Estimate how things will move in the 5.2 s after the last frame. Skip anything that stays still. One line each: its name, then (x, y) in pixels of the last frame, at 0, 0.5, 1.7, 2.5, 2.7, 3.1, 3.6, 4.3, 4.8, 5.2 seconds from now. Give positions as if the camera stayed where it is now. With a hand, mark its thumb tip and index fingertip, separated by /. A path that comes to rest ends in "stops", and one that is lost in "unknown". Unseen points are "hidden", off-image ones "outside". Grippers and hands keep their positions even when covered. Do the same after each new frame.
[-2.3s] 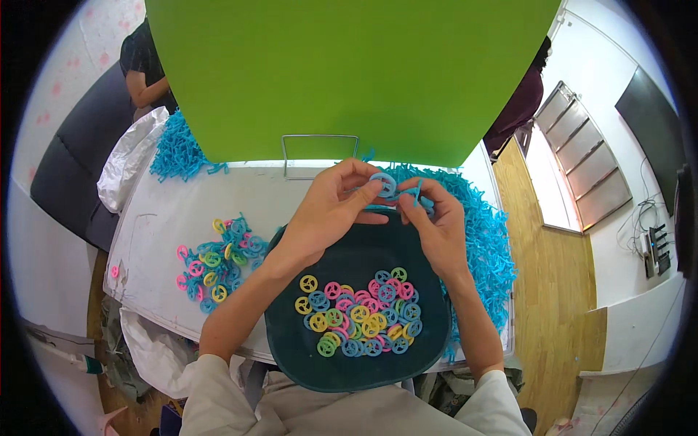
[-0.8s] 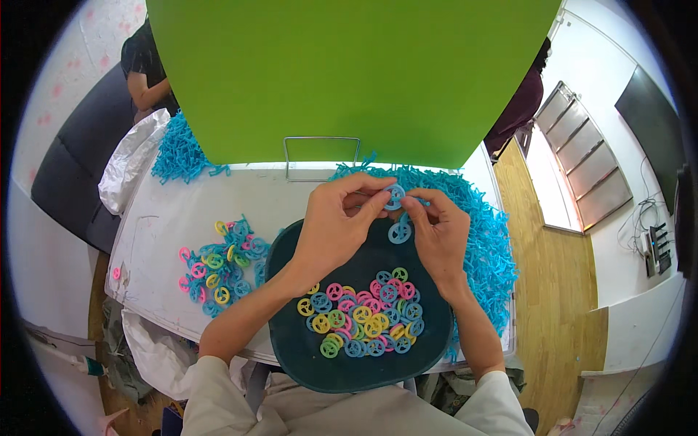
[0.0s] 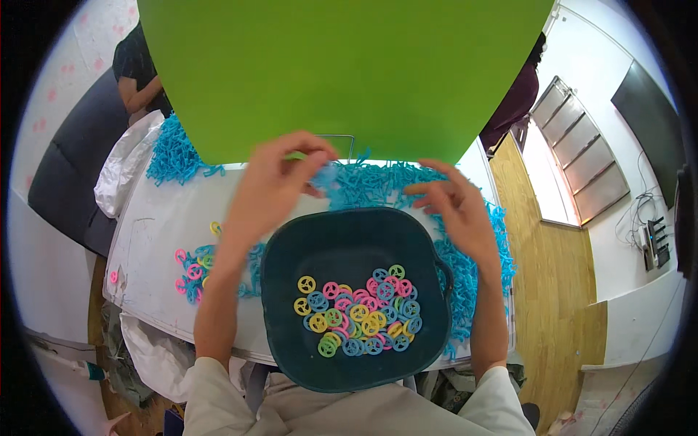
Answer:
blue toy bike frame: hidden hidden hidden (379, 218) (379, 220) (380, 220) (386, 216) (391, 208) (388, 204) (392, 194)
pink plastic wheel: hidden hidden (361, 265) (355, 206) (353, 210) (353, 213) (357, 215) (374, 212) (365, 214) (370, 211)
left hand: (324, 153)/(332, 157) (225, 215)/(220, 209) (363, 259)/(362, 254) (360, 209)/(363, 203) (356, 211)/(357, 206) (352, 215)/(353, 211) (359, 214)/(362, 212) (364, 214)/(371, 203) stops
right hand: (423, 193)/(417, 180) (442, 219)/(441, 207) (421, 182)/(422, 173) (381, 226)/(376, 212) (379, 227)/(375, 213) (378, 231)/(374, 218) (377, 229)/(374, 214) (394, 207)/(393, 212) (384, 211)/(385, 205) (385, 204)/(381, 184)

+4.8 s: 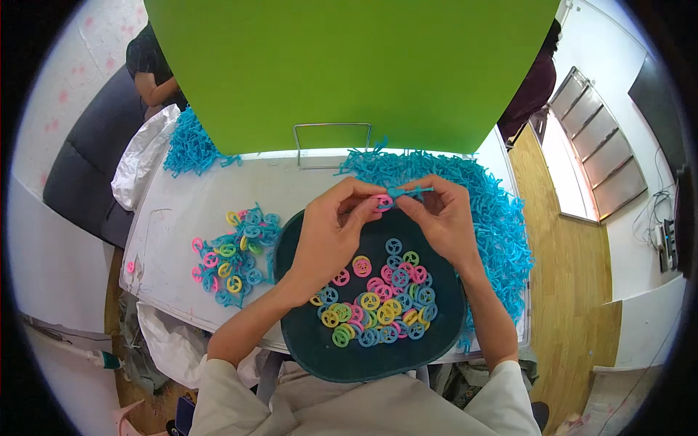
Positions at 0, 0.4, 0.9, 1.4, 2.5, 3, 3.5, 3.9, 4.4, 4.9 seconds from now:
blue toy bike frame: (405, 193) (409, 183) (421, 194) (411, 194) (397, 208) (396, 209) (398, 201) (403, 203) (415, 194) (407, 193)
pink plastic wheel: (382, 203) (387, 199) (409, 212) (430, 225) (423, 214) (421, 214) (426, 214) (432, 213) (439, 211) (415, 222)
pink plastic wheel: (362, 267) (362, 267) hidden hidden hidden (343, 206) (341, 217) (346, 220) (349, 193) (373, 197)
left hand: (376, 199)/(382, 191) (378, 202)/(386, 190) (359, 273)/(369, 264) (352, 280)/(358, 273) (374, 205)/(385, 188) (379, 207)/(376, 206) (373, 206)/(378, 189) (379, 213)/(384, 193) (368, 193)/(371, 158) (376, 190)/(367, 188)
right hand: (401, 200)/(402, 194) (402, 192)/(398, 172) (409, 184)/(396, 164) (410, 182)/(393, 187) (388, 218)/(392, 195) (386, 216)/(392, 204) (392, 214)/(398, 181) (397, 211)/(400, 198) (403, 202)/(418, 197) (399, 198)/(397, 183)

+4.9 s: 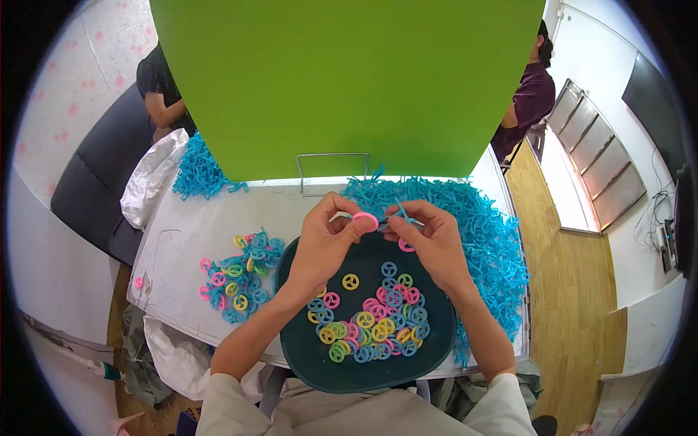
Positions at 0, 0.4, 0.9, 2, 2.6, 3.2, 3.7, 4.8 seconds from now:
blue toy bike frame: (399, 217) (395, 222) (390, 220) (386, 230) (289, 248) hidden hidden hidden
pink plastic wheel: (407, 243) (401, 248) (394, 253) (382, 257) (272, 264) hidden hidden hidden
pink plastic wheel: (365, 221) (364, 222) (363, 216) (372, 222) (287, 227) hidden hidden hidden
yellow plastic wheel: (350, 282) (350, 282) (350, 282) (350, 282) (350, 282) (350, 282) (370, 229) (377, 209)
left hand: (370, 215)/(362, 214) (372, 220)/(360, 219) (371, 218)/(364, 213) (366, 218)/(373, 208) (285, 218)/(291, 217) (333, 259)/(337, 248) (371, 242)/(376, 227) (383, 208)/(381, 202)
right hand: (392, 222)/(390, 208) (387, 226)/(386, 213) (385, 231)/(387, 210) (386, 227)/(389, 219) (450, 233)/(447, 214) (450, 216)/(455, 215) (409, 212)/(406, 211) (396, 232)/(400, 206)

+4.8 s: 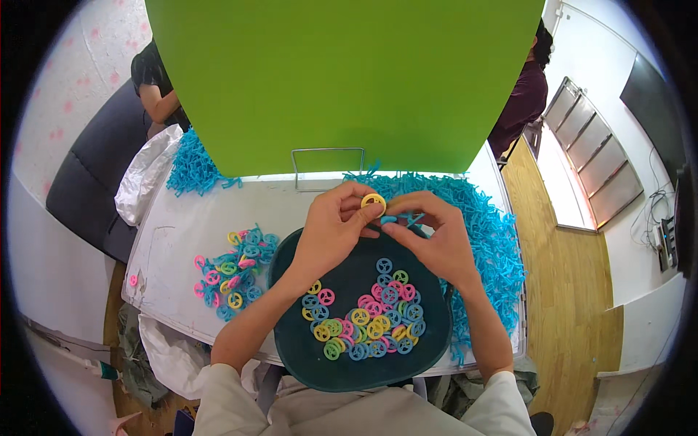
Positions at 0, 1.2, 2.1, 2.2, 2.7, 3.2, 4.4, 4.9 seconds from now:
blue toy bike frame: (401, 220) (402, 207) (401, 206) (401, 209) (406, 200) (408, 214) (395, 220) (388, 218)
yellow plastic wheel: (373, 205) (380, 209) (377, 211) (379, 209) (402, 223) hidden (398, 248) (392, 240)
yellow plastic wheel: (313, 287) (313, 287) (313, 287) (313, 287) (313, 287) hidden (371, 221) (367, 216)
left hand: (378, 204)/(377, 198) (370, 207)/(383, 197) (368, 206)/(379, 199) (367, 205)/(378, 202) (349, 230)/(361, 221) (322, 272)/(326, 263) (364, 222)/(362, 219) (358, 211)/(367, 202)
right hand: (392, 229)/(396, 203) (398, 214)/(398, 208) (396, 213)/(399, 210) (395, 219)/(398, 211) (409, 199)/(407, 175) (385, 216)/(379, 206) (377, 231)/(382, 211) (382, 225)/(384, 209)

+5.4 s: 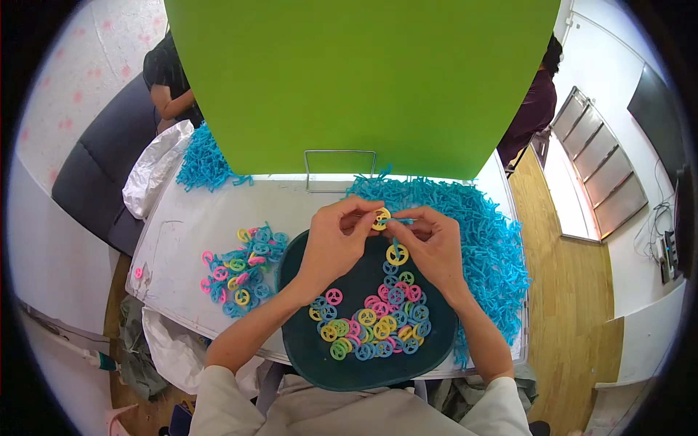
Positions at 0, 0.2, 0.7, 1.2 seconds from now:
yellow plastic wheel: (381, 219) (382, 220) (381, 221) (373, 238)
right hand: (393, 225)/(394, 217) (393, 225)/(393, 219) (391, 228)/(393, 222) (388, 241)/(388, 227)

